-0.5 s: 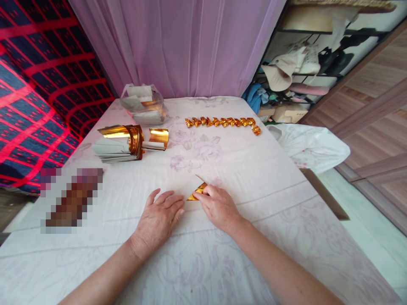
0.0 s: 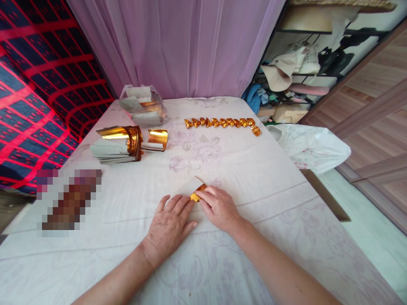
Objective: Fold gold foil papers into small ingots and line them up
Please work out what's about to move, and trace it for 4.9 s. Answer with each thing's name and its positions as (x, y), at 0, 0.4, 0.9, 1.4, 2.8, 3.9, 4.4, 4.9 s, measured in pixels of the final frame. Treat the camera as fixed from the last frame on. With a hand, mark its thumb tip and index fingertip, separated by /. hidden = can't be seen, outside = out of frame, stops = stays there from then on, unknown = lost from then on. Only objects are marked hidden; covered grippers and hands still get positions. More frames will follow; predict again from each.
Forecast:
gold foil paper with a white back: (195, 191) (194, 193) (192, 194) (193, 195) (189, 197) stops
left hand: (196, 218)/(194, 202) (189, 212)/(190, 200) (188, 203)/(186, 201) (190, 202)/(185, 201) (184, 214)/(189, 208) (189, 222)/(192, 206) stops
right hand: (204, 200)/(194, 195) (211, 198)/(198, 192) (202, 206)/(195, 203) (201, 203)/(194, 200) (196, 205)/(197, 209) (199, 203)/(202, 209) stops

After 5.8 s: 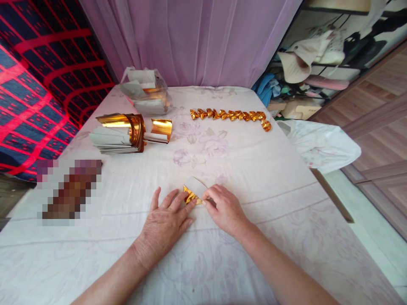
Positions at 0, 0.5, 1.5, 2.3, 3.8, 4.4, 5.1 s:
left hand: (193, 216)/(196, 202) (192, 215)/(197, 200) (185, 217)/(191, 207) (182, 215)/(189, 204) (194, 206)/(193, 201) (192, 200)/(190, 201) (191, 194)/(185, 196)
right hand: (206, 200)/(205, 202) (202, 201)/(199, 206) (196, 201)/(197, 202) (202, 202)/(195, 201) (201, 203)/(197, 203) (203, 201)/(200, 204) (206, 195)/(204, 198)

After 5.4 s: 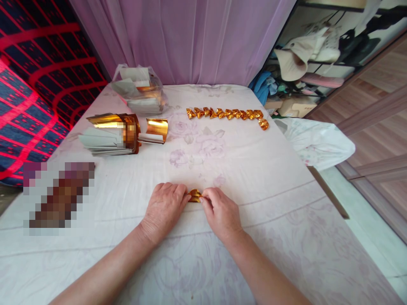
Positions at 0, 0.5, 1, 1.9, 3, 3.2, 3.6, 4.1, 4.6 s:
left hand: (187, 195)/(182, 198) (188, 195)/(183, 198) (188, 196)/(183, 197) (189, 198)/(183, 199) (182, 198)/(193, 193) (182, 199)/(193, 192) (175, 203)/(184, 201) (178, 206)/(184, 203) (186, 202)/(189, 196)
right hand: (204, 197)/(202, 199) (204, 198)/(202, 200) (203, 199)/(202, 201) (204, 201)/(201, 200) (208, 202)/(196, 193) (209, 204)/(200, 198) (209, 206)/(200, 198) (215, 212)/(203, 206) (211, 209)/(205, 205)

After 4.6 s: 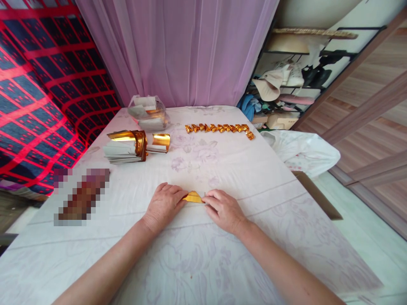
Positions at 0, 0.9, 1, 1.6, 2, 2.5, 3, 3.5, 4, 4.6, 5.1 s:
left hand: (186, 200)/(188, 195) (185, 197)/(189, 201) (184, 196)/(188, 200) (186, 213)/(193, 207) (186, 217)/(191, 208) (186, 219)/(192, 210) stops
right hand: (208, 205)/(202, 202) (214, 199)/(200, 192) (213, 198)/(198, 191) (200, 206)/(196, 208) (200, 205)/(197, 208) (199, 200)/(198, 204) stops

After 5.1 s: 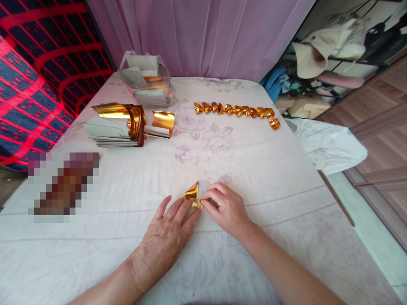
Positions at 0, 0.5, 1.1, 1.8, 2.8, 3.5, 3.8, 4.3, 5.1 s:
left hand: (191, 223)/(200, 210) (191, 222)/(199, 210) (191, 222)/(199, 210) (189, 213)/(191, 205) (191, 216)/(193, 209) (193, 226)/(197, 209) (197, 230)/(200, 207) (198, 230)/(200, 207) (200, 229)/(201, 204)
right hand: (204, 198)/(204, 201) (207, 197)/(206, 200) (207, 199)/(206, 199) (221, 197)/(209, 193) (204, 208)/(199, 209) (204, 201)/(201, 203) (205, 201)/(202, 204) (207, 202)/(204, 204) (207, 201)/(202, 200)

